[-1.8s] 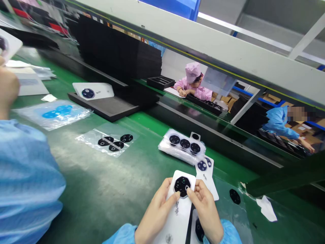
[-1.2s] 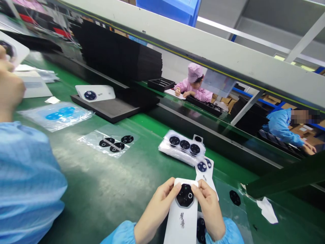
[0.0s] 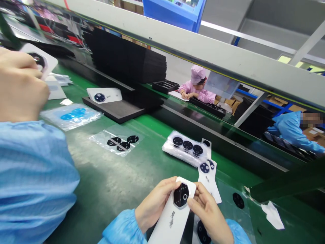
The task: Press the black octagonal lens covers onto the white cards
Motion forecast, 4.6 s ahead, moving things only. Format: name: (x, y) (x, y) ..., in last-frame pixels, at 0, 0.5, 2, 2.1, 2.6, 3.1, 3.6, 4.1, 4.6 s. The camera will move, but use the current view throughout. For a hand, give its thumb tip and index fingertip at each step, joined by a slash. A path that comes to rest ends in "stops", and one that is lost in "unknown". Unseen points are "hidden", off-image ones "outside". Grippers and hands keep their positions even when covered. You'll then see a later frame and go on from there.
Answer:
white card with black lens cover: (173, 213) (188, 210) (201, 203) (200, 203) (196, 206) (199, 208) (199, 208) (193, 215) (195, 215)
left hand: (185, 182)/(183, 189) (184, 180)/(183, 187) (195, 199)/(198, 192) (195, 200)/(197, 190) (186, 185)/(190, 185) (196, 203)/(197, 194) (196, 201)/(195, 194) (189, 183)/(180, 192) (191, 185)/(190, 191)
right hand: (187, 198)/(186, 195) (195, 183)/(190, 182) (192, 176)/(184, 171) (192, 176)/(185, 171) (197, 177)/(192, 177) (196, 179)/(190, 179) (192, 179)/(185, 179) (196, 184)/(194, 186) (202, 184)/(199, 185)

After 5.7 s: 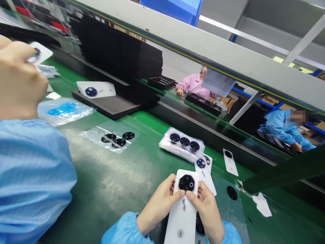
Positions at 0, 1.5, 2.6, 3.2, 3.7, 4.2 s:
white card with black lens cover: (182, 207) (183, 212) (182, 185) (183, 187) (182, 188) (177, 191)
left hand: (188, 190)/(182, 189) (183, 178)/(180, 188) (181, 173)/(183, 166) (182, 173)/(183, 165) (180, 173)/(181, 163) (184, 174)/(179, 162)
right hand: (188, 191)/(190, 190) (191, 181)/(190, 189) (190, 164)/(190, 171) (190, 165)/(189, 171) (190, 164)/(189, 171) (184, 180)/(186, 178)

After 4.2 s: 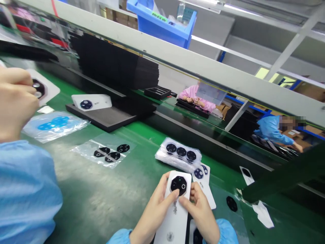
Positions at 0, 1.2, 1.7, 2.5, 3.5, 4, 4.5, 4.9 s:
white card with black lens cover: (175, 207) (223, 166) stops
white card with camera cutout: (196, 235) (196, 235) (195, 243) outside (162, 223) (163, 215) stops
left hand: (181, 188)/(176, 175) (178, 188)/(178, 182) unknown
right hand: (181, 194)/(183, 192) (219, 158)/(220, 157) (220, 238)/(212, 230) (223, 212)/(219, 201) (233, 209)/(231, 198) stops

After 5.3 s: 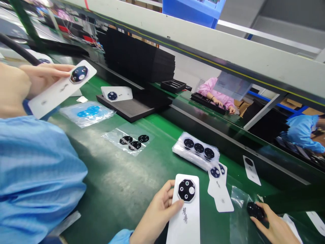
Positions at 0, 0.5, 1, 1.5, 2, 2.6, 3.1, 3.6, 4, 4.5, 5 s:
white card with camera cutout: (184, 211) (182, 209) (182, 209) (181, 209) (182, 210) (188, 212) (196, 217) (195, 219) (195, 218) (194, 219) (189, 220)
black octagonal lens cover: (256, 211) (254, 212) (255, 213) (257, 212) (254, 209) (240, 204) (202, 200) (200, 200) (200, 200) (199, 201) (195, 203)
left hand: (189, 199)/(185, 189) (185, 197)/(182, 188) (186, 196)/(182, 188) (186, 196)/(184, 182) (185, 197)/(184, 184) (185, 191)/(187, 187) (193, 197)/(195, 194) (192, 198)/(194, 195) (192, 196)/(195, 193) (191, 197)/(195, 194) (188, 195)/(194, 196)
right hand: (254, 216)/(255, 206) (254, 215)/(253, 203) (254, 216)/(255, 205) (255, 215)/(256, 203) (252, 215)/(252, 197) (238, 213)/(239, 195) (204, 208)/(203, 189) (203, 209)/(201, 192) (203, 209)/(200, 192) (202, 211)/(198, 194) (197, 215)/(195, 197)

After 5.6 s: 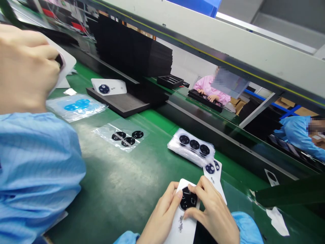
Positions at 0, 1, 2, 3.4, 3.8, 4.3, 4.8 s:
white card with camera cutout: (182, 216) (182, 217) (181, 219) (179, 222) (181, 222) (187, 221) (179, 219)
left hand: (184, 189)/(188, 194) (184, 189)/(186, 194) (182, 191)/(183, 197) (191, 205)/(187, 197) (188, 195)/(187, 189) (186, 193)/(185, 189) (191, 202)/(184, 180)
right hand: (188, 211)/(188, 192) (185, 215)/(187, 191) (193, 198)/(193, 201) (199, 188)/(196, 203) (196, 189)/(194, 186) (195, 189)/(194, 188) (200, 188)/(195, 186)

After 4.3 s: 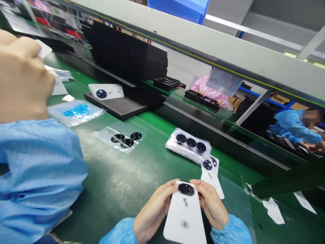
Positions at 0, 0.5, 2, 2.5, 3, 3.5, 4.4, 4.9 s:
white card with camera cutout: (185, 213) (177, 211) (180, 211) (177, 210) (177, 207) stops
black octagonal lens cover: (186, 189) (184, 189) (185, 188) (185, 187) (184, 185) (183, 183) (182, 186) (183, 183)
left hand: (182, 186)/(182, 184) (187, 195)/(182, 176) (187, 195)/(187, 185) (188, 193)/(185, 188) (184, 188)/(179, 192) (183, 184)/(179, 188) (185, 192)/(183, 185) (185, 187)/(185, 180)
right hand: (192, 183)/(191, 183) (196, 181)/(192, 181) (192, 188)/(191, 197) (187, 194)/(184, 187) (185, 191)/(182, 186) (189, 185)/(183, 185) (186, 188)/(184, 186) (189, 181)/(188, 183)

